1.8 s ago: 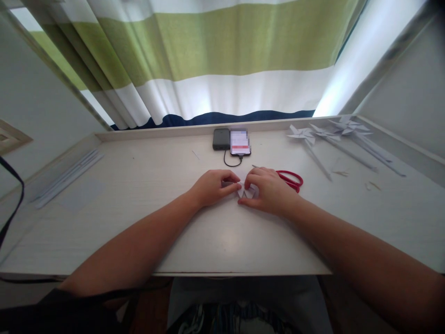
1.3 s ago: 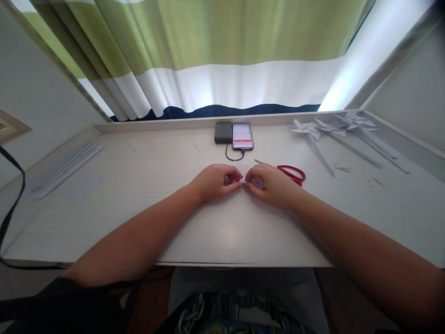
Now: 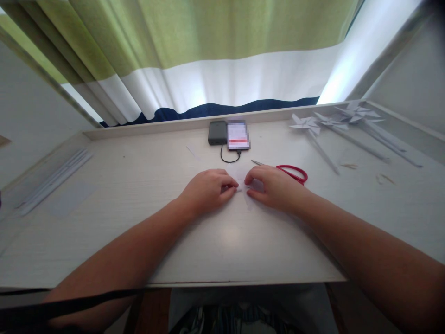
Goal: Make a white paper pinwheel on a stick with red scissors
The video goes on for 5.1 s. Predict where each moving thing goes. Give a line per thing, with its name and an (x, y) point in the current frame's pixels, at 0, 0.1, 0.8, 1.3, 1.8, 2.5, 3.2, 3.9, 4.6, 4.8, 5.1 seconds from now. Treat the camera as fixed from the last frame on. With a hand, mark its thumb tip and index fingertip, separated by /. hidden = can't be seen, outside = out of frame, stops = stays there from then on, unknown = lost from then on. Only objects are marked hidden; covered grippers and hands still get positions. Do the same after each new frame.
small white paper square: (241, 187) (242, 187) (242, 189) (241, 188) (240, 186) (236, 180) stops
left hand: (236, 189)/(239, 189) (236, 189)/(240, 189) (237, 189)/(236, 189) (237, 187)/(235, 188) (237, 187)/(233, 189) (236, 187)/(232, 190) (235, 198)/(238, 195) (236, 204)/(241, 198) (234, 188)/(236, 187) stops
right hand: (250, 192)/(247, 187) (251, 191)/(248, 188) (251, 190)/(248, 189) (250, 191)/(246, 189) (248, 191)/(244, 188) (246, 190)/(241, 190) (251, 189)/(240, 191) (250, 188)/(237, 185) (249, 188)/(239, 189) stops

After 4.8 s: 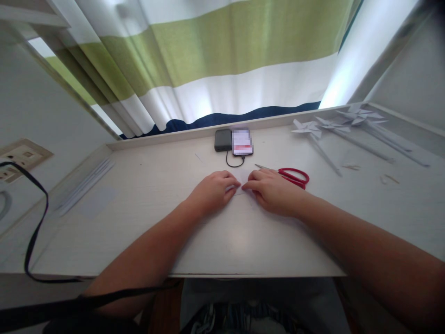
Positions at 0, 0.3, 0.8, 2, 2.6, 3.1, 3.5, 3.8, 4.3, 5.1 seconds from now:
left hand: (236, 188)/(241, 187) (236, 188)/(241, 189) (237, 192)/(245, 188) (239, 193)/(248, 190) (238, 195)/(248, 190) (237, 198)/(249, 190) (225, 143)/(230, 139) (230, 129)/(235, 126) (223, 141)/(228, 142) (226, 144)/(232, 142)
right hand: (252, 191)/(244, 193) (250, 193)/(244, 192) (248, 195)/(242, 188) (256, 202)/(247, 197) (252, 204)/(248, 197) (252, 201)/(247, 195) (253, 200)/(248, 195) (255, 199)/(247, 192) stops

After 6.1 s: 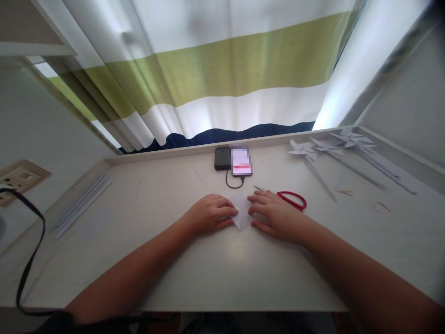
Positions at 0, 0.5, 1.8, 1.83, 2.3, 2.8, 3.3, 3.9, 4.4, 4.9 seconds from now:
left hand: (235, 222)/(237, 215) (238, 210)/(238, 210) (237, 215)/(241, 213) stops
right hand: (253, 223)/(250, 217) (254, 225)/(250, 217) (255, 223)/(250, 216) (255, 223)/(250, 216) (255, 223)/(250, 216) (254, 223)/(249, 216) (255, 224)/(249, 215) (255, 223)/(249, 215) (254, 224)/(249, 216) (250, 225)/(242, 211)

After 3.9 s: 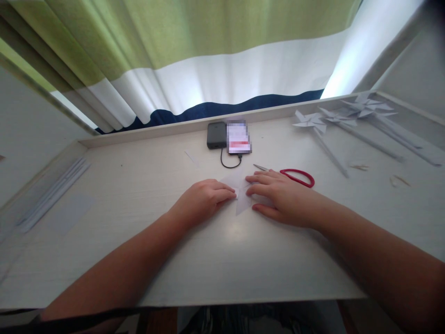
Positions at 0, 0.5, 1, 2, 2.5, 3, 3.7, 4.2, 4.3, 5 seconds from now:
small white paper square: (241, 193) (240, 193) (239, 193) (233, 191) (234, 191) (234, 194) (231, 194) (230, 197) (230, 197) (233, 205)
left hand: (229, 199)/(238, 198) (230, 199)/(238, 198) (231, 199)/(238, 199) (230, 207)/(233, 206) (232, 213)/(234, 210) (230, 212)/(233, 211) (228, 210)/(231, 211) (228, 212)/(228, 213) (226, 211)/(226, 212) (230, 220)/(226, 217)
right hand: (255, 206)/(248, 197) (254, 207)/(248, 198) (249, 208)/(239, 192) (246, 204)/(236, 194) (247, 204)/(238, 195) (248, 198)/(238, 197) (244, 201)/(242, 202) (244, 204)/(238, 203) (244, 204)/(238, 203) (239, 211)/(241, 202)

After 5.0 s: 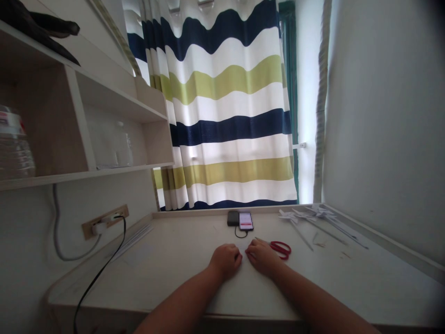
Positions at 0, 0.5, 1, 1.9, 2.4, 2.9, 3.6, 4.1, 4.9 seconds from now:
left hand: (241, 256)/(239, 259) (232, 246)/(228, 240) (236, 248)/(231, 238) (240, 249)/(233, 241) (239, 250)/(234, 244) (237, 252)/(237, 241) (241, 253)/(239, 244) (241, 253)/(243, 249) (240, 252)/(242, 249)

